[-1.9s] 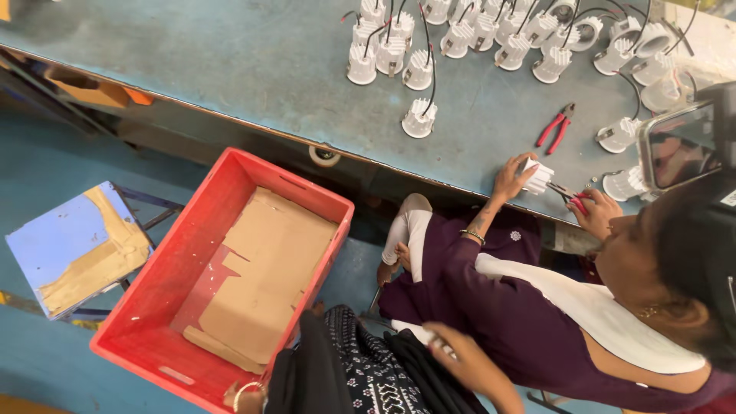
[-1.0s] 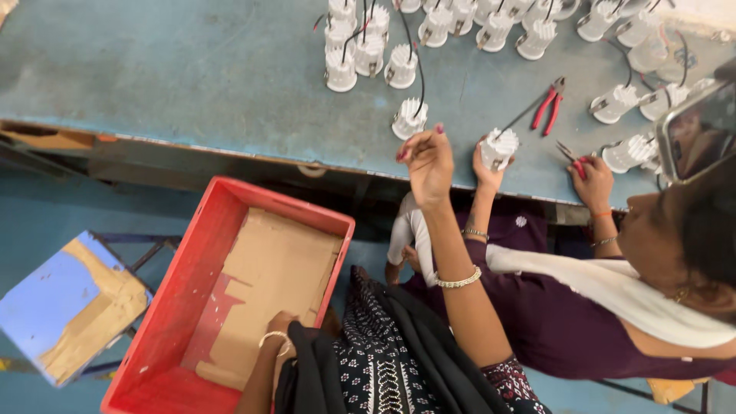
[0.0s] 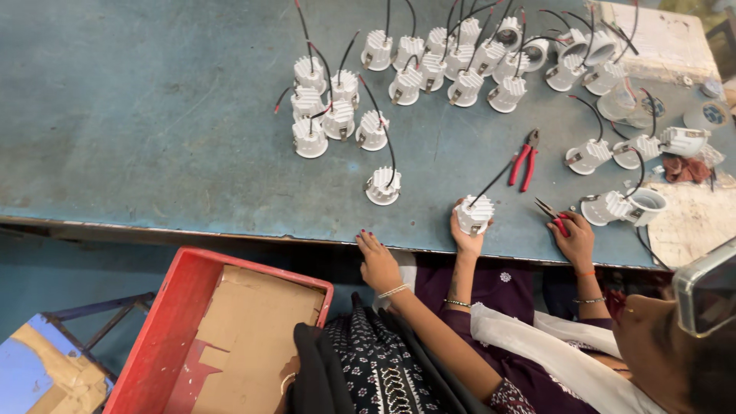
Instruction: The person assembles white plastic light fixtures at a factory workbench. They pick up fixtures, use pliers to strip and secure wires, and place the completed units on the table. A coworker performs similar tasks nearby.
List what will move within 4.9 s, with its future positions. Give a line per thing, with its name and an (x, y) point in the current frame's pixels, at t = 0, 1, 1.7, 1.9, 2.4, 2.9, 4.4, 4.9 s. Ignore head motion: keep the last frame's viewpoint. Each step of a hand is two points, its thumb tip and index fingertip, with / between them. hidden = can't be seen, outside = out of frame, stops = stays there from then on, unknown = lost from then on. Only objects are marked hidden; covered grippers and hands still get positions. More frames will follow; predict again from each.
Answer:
red plastic crate: (224, 343) (183, 314) (166, 249) stops
white light fixture with black wire: (383, 185) (383, 185) (383, 185) (385, 185) (361, 169) (344, 170) (246, 171) (251, 137)
white light fixture with black wire: (309, 137) (309, 137) (309, 137) (309, 137) (309, 137) (309, 137) (309, 143) (309, 152)
left hand: (315, 352)/(306, 343) (248, 280)/(244, 289) (295, 207)/(296, 213) (327, 186)/(326, 189) (350, 164)/(360, 132) (325, 155)/(350, 146) (248, 169)/(237, 158) (264, 136)/(235, 125)
right hand: (366, 265)/(358, 238) (370, 266)/(362, 237) (377, 216)/(391, 202) (375, 191)/(402, 163) (364, 166)/(372, 158) (359, 154)/(365, 142) (296, 140)/(314, 112) (295, 127)/(309, 121)

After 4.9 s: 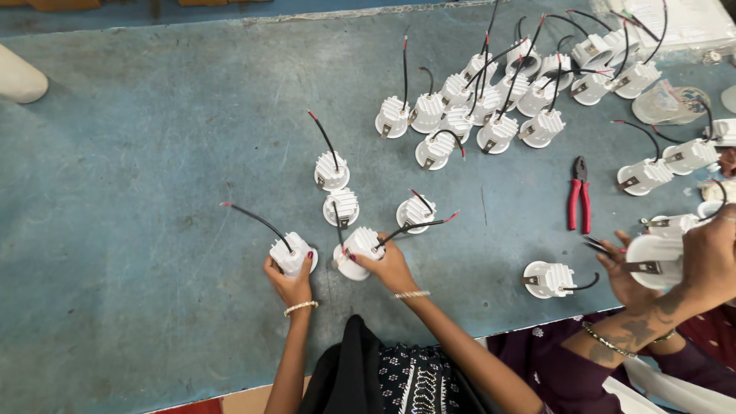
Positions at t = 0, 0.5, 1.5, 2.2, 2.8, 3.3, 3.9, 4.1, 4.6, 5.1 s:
white light fixture with black wire: (292, 254) (319, 238) stops
white light fixture with black wire: (359, 253) (399, 296) (374, 306) (385, 310) (358, 241) (353, 237) stops
left hand: (310, 255)/(275, 251) (340, 242)/(303, 237) (355, 286)/(379, 279) (367, 285)/(384, 284) (337, 279)/(342, 275) (363, 254)/(373, 248) (377, 258)/(372, 242) (371, 271)/(364, 255) (382, 292)/(364, 267) (400, 144)/(381, 121)
right hand: (354, 257)/(363, 238) (392, 294)/(416, 273) (420, 313)/(412, 298) (425, 317)/(419, 306) (358, 234)/(362, 234) (356, 238)/(351, 231) (437, 250)/(434, 246) (442, 244)/(440, 242) (446, 237)/(445, 235) (446, 244)/(446, 243)

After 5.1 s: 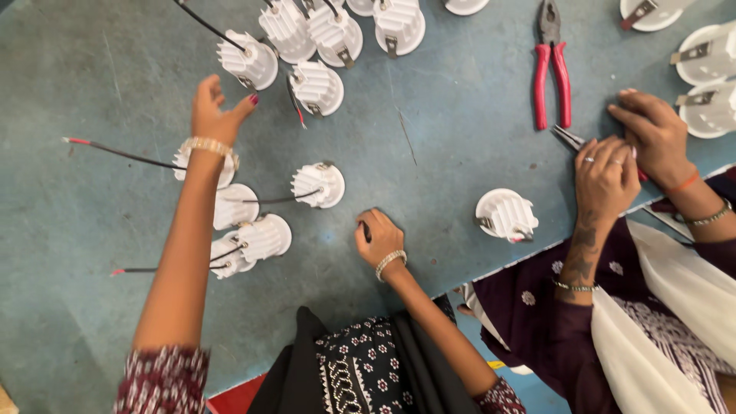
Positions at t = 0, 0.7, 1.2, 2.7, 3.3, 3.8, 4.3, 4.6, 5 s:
white light fixture with black wire: (248, 61) (236, 102) (268, 227) outside outside outside outside outside outside
left hand: (256, 102)/(217, 74) (235, 110)/(208, 78) (268, 236)/(245, 170) outside outside (342, 405)/(367, 383) (329, 384)/(356, 374) (308, 369)/(335, 364) (271, 367)/(304, 330)
right hand: (361, 225)/(360, 223) (358, 221)/(358, 217) (361, 215)/(362, 206) outside outside (386, 394)/(378, 380) (410, 320)/(404, 309) (458, 282)/(450, 269) (442, 235)/(440, 223)

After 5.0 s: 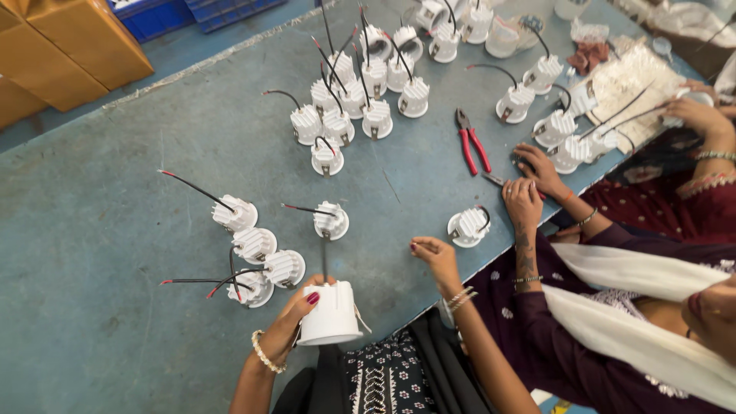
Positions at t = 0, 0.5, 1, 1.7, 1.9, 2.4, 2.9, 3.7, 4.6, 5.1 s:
white light fixture with black wire: (329, 313) (273, 256) (282, 241) (268, 197) (268, 199) (260, 206) stops
white light fixture with black wire: (330, 220) (330, 220) (330, 220) (330, 220) (330, 220) (330, 220) (330, 220) (346, 242) (376, 230) (459, 160)
left hand: (315, 299)/(332, 286) (267, 263)/(242, 239) (269, 244)/(253, 219) (270, 195)/(238, 182) (276, 197)/(244, 180) (275, 206)/(248, 192) (270, 254)/(254, 245) (310, 281)/(296, 253) (394, 208)/(398, 200) (367, 208)/(348, 189)
right hand: (416, 246)/(413, 240) (427, 195)/(431, 183) (508, 177)/(506, 162) (503, 176)/(502, 162) (498, 173)/(496, 157) (510, 166)/(505, 152) (400, 226)/(388, 199) (348, 235)/(347, 221) (375, 238)/(382, 215) (442, 160)/(474, 157)

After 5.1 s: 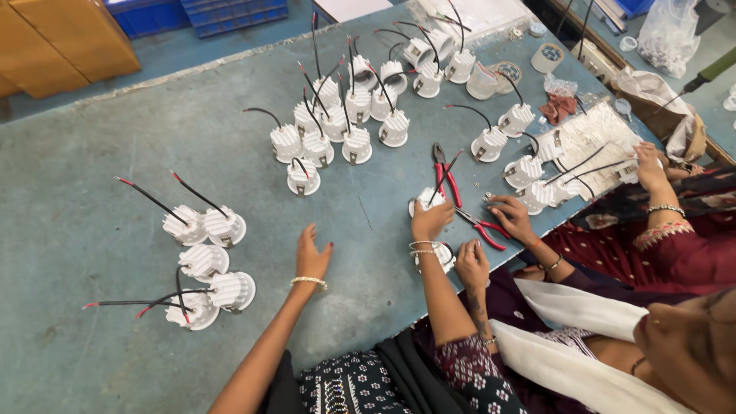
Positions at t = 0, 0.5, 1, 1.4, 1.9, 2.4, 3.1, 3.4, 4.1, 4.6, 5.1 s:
white light fixture with black wire: (428, 205) (446, 147) stops
white light fixture with black wire: (304, 177) (304, 177) (309, 180) (313, 254) (315, 308) (337, 325) (357, 339) (358, 346) (335, 328) (340, 326) (312, 289)
left hand: (331, 244)/(313, 222) (310, 201)/(278, 179) (320, 184)/(298, 168) (304, 246)/(309, 245) (305, 295)/(316, 283) (335, 318)/(343, 300) (348, 360)/(354, 296) (353, 383)/(353, 307) (331, 355)/(331, 299) (332, 353)/(331, 296) (314, 306)/(307, 269)
right hand: (413, 200)/(445, 201) (478, 208)/(475, 202) (427, 220)/(425, 182) (451, 183)/(465, 152) (342, 257)/(328, 264) (338, 272)/(331, 285) (356, 262)/(348, 286) (361, 273)/(353, 298) (351, 320)/(345, 309) (346, 317)/(342, 308) (439, 234)/(437, 230)

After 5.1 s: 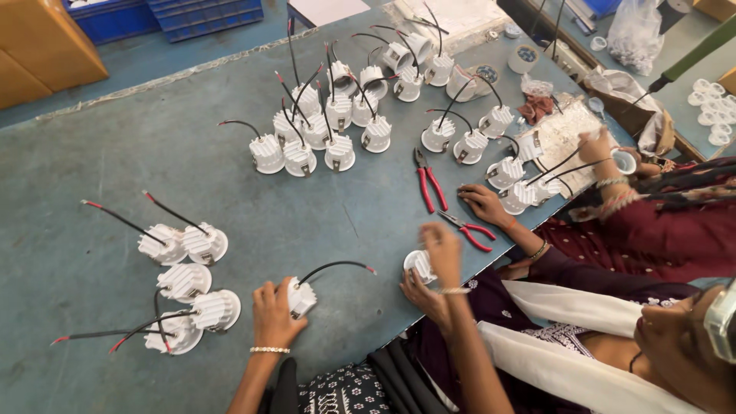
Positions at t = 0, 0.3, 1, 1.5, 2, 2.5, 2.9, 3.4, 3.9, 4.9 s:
white light fixture with black wire: (299, 298) (297, 304) (300, 294) (304, 288) (267, 303) (219, 349) (212, 357) (207, 364) (207, 367) (214, 371)
red-handled needle-nose pliers: (467, 230) (463, 228) (469, 228) (415, 264) (389, 319) (325, 368) (308, 370) (300, 373) (301, 375) (308, 374)
left hand: (302, 316)/(292, 278) (296, 321)/(292, 284) (308, 312)/(299, 274) (311, 305)/(295, 274) (243, 294)/(266, 269) (182, 330)/(228, 302) (180, 330)/(225, 313) (175, 336)/(223, 321) (178, 338)/(224, 323) (188, 342)/(225, 324)
right hand: (426, 234)/(423, 230) (463, 229)/(473, 218) (462, 218)/(460, 224) (414, 261)/(394, 260) (392, 369)/(381, 297) outside/(305, 334) (326, 413)/(280, 341) (311, 400)/(280, 339) outside/(282, 342) (329, 403)/(292, 351)

